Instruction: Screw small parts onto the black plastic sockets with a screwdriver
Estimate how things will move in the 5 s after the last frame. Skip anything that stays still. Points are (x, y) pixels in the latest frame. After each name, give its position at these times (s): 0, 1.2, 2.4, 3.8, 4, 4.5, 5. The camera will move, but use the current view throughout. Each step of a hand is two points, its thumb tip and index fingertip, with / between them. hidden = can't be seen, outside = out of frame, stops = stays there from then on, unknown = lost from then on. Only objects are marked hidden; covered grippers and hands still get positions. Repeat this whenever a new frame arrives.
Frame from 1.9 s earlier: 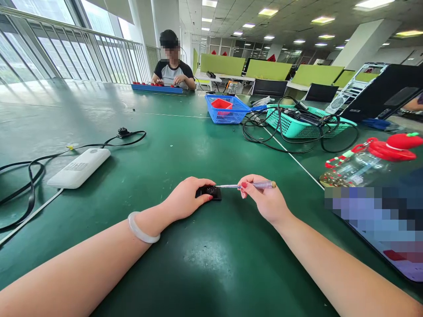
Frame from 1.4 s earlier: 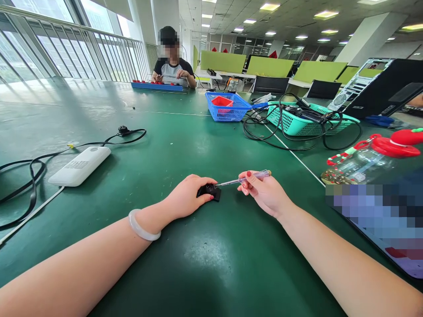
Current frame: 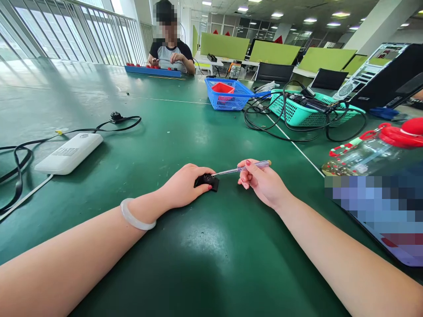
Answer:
right hand: (246, 161)/(239, 168) (245, 162)/(239, 168) (245, 162)/(239, 168) (245, 166)/(243, 172) (243, 170)/(240, 174) (242, 165)/(236, 169) (248, 163)/(245, 172)

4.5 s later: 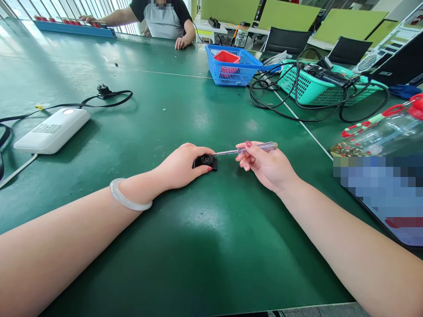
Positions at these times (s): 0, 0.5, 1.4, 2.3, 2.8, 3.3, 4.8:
clear-handled screwdriver: (249, 150) (255, 151) (253, 154) (233, 191) (234, 194) (234, 191) (251, 156)
right hand: (245, 142)/(238, 148) (253, 139)/(248, 150) (250, 146)/(243, 154) (231, 189)/(224, 193) (227, 193)/(224, 198) (229, 187)/(225, 194) (239, 151)/(236, 162)

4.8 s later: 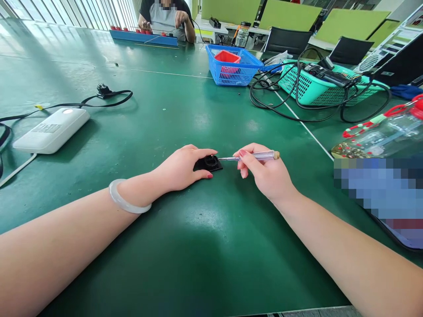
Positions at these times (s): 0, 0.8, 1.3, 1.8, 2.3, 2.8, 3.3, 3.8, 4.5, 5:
clear-handled screwdriver: (251, 157) (240, 181) (252, 164) (299, 142) (291, 144) (266, 159) (272, 146) (272, 147) (277, 149) (275, 148)
black plastic socket: (210, 163) (212, 164) (211, 164) (210, 163) (210, 163) (211, 165) (215, 165) (217, 166) (67, 180) hidden
small black insert with metal terminals: hidden (253, 159) (253, 159) (253, 159) (247, 158) (224, 168) (226, 168) (228, 174) hidden hidden
left hand: (212, 175)/(216, 153) (212, 174)/(217, 154) (212, 171)/(217, 153) (197, 153)/(206, 140) (206, 156)/(210, 146) (217, 177)/(220, 155) (232, 178)/(229, 160) (230, 177)/(228, 171) (70, 187)/(83, 172) unknown
right hand: (239, 152)/(236, 163) (228, 181)/(224, 185) (238, 161)/(234, 169) (299, 123)/(283, 147) (291, 127)/(275, 148) (261, 144)/(254, 163) (270, 130)/(260, 148) (271, 133)/(260, 149) (276, 134)/(264, 151) (274, 135)/(263, 152)

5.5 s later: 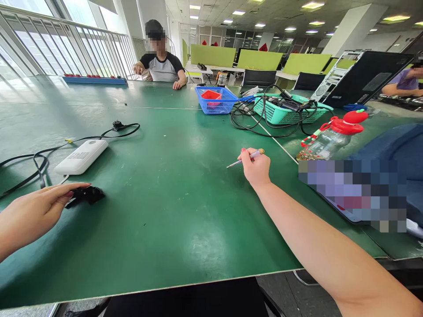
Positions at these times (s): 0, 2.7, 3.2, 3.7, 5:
black plastic socket: hidden (98, 195) (96, 196) (95, 196) (181, 180)
right hand: (243, 149)/(239, 161) (242, 150)/(238, 162) (242, 150)/(237, 162) (242, 150)/(237, 161) (235, 152)/(228, 163)

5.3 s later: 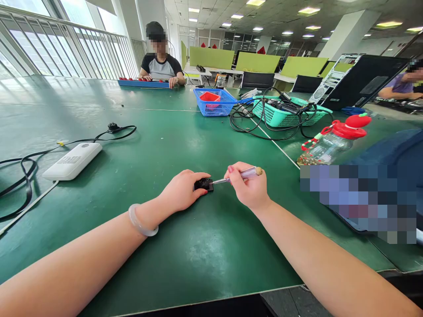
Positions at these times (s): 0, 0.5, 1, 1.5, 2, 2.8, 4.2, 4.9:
clear-handled screwdriver: (239, 176) (234, 180) (226, 195) (221, 198) (222, 200) (222, 209) (231, 177) (231, 181)
right hand: (230, 167)/(228, 183) (225, 174)/(225, 188) (217, 191)/(217, 201) (211, 196)/(215, 201) (214, 198)/(214, 205) (214, 203)/(216, 211) (221, 171)/(223, 185) (222, 175)/(220, 188)

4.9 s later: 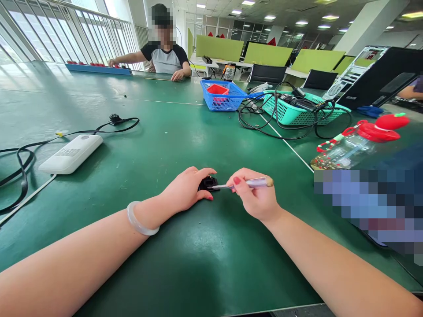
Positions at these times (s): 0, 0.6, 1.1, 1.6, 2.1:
clear-handled screwdriver: (243, 185) (265, 166) (261, 166) (263, 170) (254, 177)
small black insert with metal terminals: (236, 186) (236, 186) (236, 186) (233, 194) (224, 197)
left hand: (213, 195)/(215, 173) (213, 183)/(216, 169) (205, 177)/(207, 177) (214, 185)/(217, 174) (220, 202)/(225, 181)
right hand: (233, 178)/(230, 192) (264, 155)/(250, 168) (257, 154)/(254, 170) (255, 158)/(254, 176) (250, 159)/(247, 180)

